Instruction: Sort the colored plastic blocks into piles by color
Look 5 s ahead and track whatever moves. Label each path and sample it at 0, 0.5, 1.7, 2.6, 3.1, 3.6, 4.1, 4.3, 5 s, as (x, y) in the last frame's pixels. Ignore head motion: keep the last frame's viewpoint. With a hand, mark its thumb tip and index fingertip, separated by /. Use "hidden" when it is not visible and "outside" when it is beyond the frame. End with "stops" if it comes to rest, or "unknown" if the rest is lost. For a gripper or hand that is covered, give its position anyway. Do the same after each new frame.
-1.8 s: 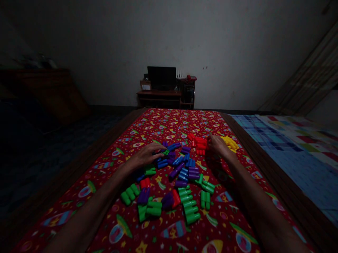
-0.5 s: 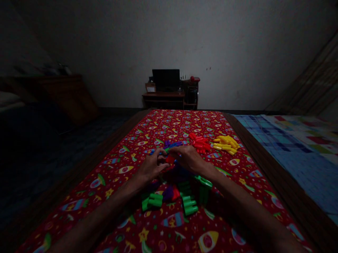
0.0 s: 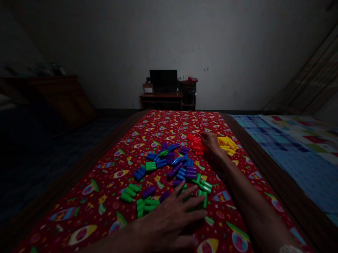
red plastic block: hidden hidden (168, 165) (197, 146) hidden hidden hidden hidden hidden
green plastic block: (202, 197) (192, 183) (192, 183) (192, 183) (189, 185) hidden hidden hidden hidden
purple plastic block: hidden hidden hidden hidden hidden hidden (179, 188) (194, 180) (244, 182)
left hand: (195, 245)/(208, 218) (174, 215)/(181, 194) (165, 165)/(164, 164) (147, 154)/(150, 151) (185, 150)/(189, 150) (153, 165)/(160, 159) (154, 171)/(158, 165) (150, 174)/(154, 169) (150, 195)/(156, 181)
right hand: (204, 137)/(201, 139) (203, 136)/(199, 134) (172, 162)/(168, 164) (196, 137)/(197, 145) (193, 172)/(191, 158) (179, 172)/(174, 162) (181, 189)/(180, 174) (194, 180)/(194, 165) (217, 175)/(213, 164)

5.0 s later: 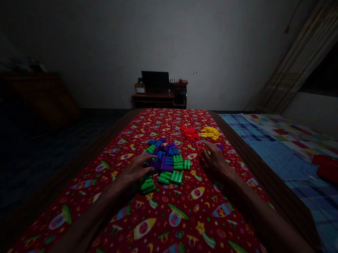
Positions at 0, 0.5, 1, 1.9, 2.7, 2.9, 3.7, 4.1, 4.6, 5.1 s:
purple plastic block: (155, 167) (161, 159) (220, 147) hidden hidden hidden hidden hidden hidden hidden
purple plastic block: hidden hidden (158, 165) (211, 137) (223, 151) (223, 151) hidden hidden hidden hidden
purple plastic block: hidden hidden hidden (162, 163) (163, 157) (171, 160) (217, 146) hidden hidden hidden
purple plastic block: hidden hidden hidden hidden hidden hidden (164, 160) (169, 166) (219, 142) hidden
left hand: (154, 167)/(157, 158) (161, 161)/(161, 159) (159, 168)/(159, 164) (164, 169)/(164, 162) (157, 159)/(160, 154) (164, 162)/(166, 158) (163, 162)/(163, 158) (170, 169)/(166, 165) (152, 157)/(154, 152) (158, 151)/(157, 147)
right hand: (203, 150)/(201, 144) (165, 165)/(162, 155) (219, 149)/(221, 145) (213, 137)/(209, 135) (217, 138)/(214, 138) (184, 157)/(178, 151) (218, 142)/(217, 141) (175, 169)/(169, 165) (222, 141)/(221, 142) (211, 138)/(210, 143)

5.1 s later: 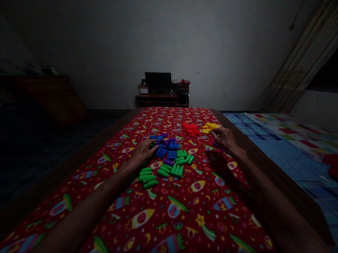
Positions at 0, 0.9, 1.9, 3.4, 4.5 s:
purple plastic block: (157, 143) (221, 130) hidden hidden hidden
purple plastic block: hidden hidden hidden (164, 136) (209, 136)
left hand: (158, 145)/(158, 142) (166, 157)/(168, 153) (160, 151)/(163, 149) (162, 142)/(166, 140) (169, 144)/(169, 141)
right hand: (212, 132)/(211, 137) (221, 130)/(219, 130) (180, 153)/(179, 154) (205, 139)/(205, 143) (212, 137)/(210, 139)

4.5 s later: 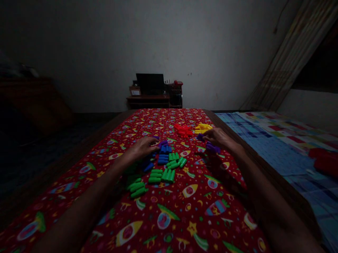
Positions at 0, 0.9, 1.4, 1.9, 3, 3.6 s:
purple plastic block: (160, 145) (173, 145) (186, 179) hidden (220, 141) hidden
purple plastic block: hidden hidden hidden (155, 139) (159, 139) (175, 144)
left hand: (160, 148)/(160, 145) (171, 148)/(171, 147) (163, 146)/(166, 144) (159, 150)/(163, 144) (164, 143)/(164, 138) (175, 146)/(172, 144)
right hand: (204, 139)/(203, 140) (181, 147)/(176, 145) (182, 167)/(183, 162) unknown

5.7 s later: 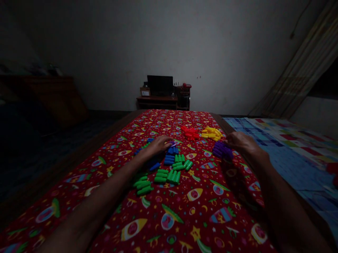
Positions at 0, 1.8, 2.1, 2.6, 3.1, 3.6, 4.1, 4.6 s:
purple plastic block: (172, 144) (180, 143) (187, 151) (216, 148) hidden hidden hidden hidden
blue plastic block: hidden hidden hidden (180, 155) (180, 155) (179, 157) (192, 147) (192, 148)
left hand: (171, 144)/(173, 142) (181, 146)/(180, 137) (189, 157)/(189, 146) (158, 138)/(159, 139) unknown
right hand: (223, 142)/(228, 145) (202, 142)/(200, 143) (194, 153)/(193, 157) (218, 151)/(219, 152) (201, 150)/(201, 152) (183, 163)/(175, 151) (190, 149)/(188, 144) (171, 163)/(165, 160)

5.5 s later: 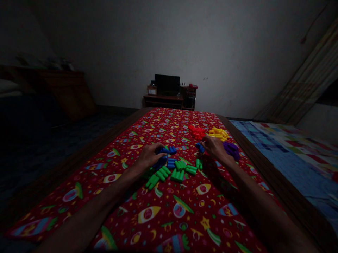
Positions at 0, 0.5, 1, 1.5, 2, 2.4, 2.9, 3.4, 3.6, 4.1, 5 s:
blue plastic block: (164, 150) (181, 147) (198, 148) (200, 148) hidden hidden hidden hidden hidden hidden hidden
blue plastic block: (160, 163) (162, 160) (164, 157) (172, 157) (199, 147) hidden hidden hidden hidden hidden hidden
blue plastic block: (172, 163) (172, 163) (172, 163) (172, 164) (172, 165) (171, 154) (189, 139) (191, 145) hidden hidden hidden
blue plastic block: hidden hidden hidden hidden hidden hidden (157, 164) (159, 161) (161, 156) (181, 140) hidden
blue plastic block: hidden hidden hidden hidden (154, 148) (154, 148) (154, 148) (154, 148) (155, 149) (156, 151) (162, 150)
left hand: (165, 154)/(165, 150) (168, 159)/(169, 148) (164, 160)/(164, 158) (171, 156)/(170, 146) (171, 166)/(175, 158) (170, 157)/(172, 146) (162, 152)/(162, 149) (160, 163)/(162, 158) (163, 157)/(166, 149) (164, 152)/(164, 148) (164, 153)/(161, 147)
right hand: (201, 144)/(201, 143) (186, 152)/(186, 154) (200, 147)/(204, 150) (177, 161)/(173, 159) (207, 147)/(200, 146) (191, 147)/(185, 145) (193, 139)/(192, 142) (194, 141)/(196, 144) (186, 141)/(187, 143) (185, 142)/(180, 140) (179, 147)/(174, 144)

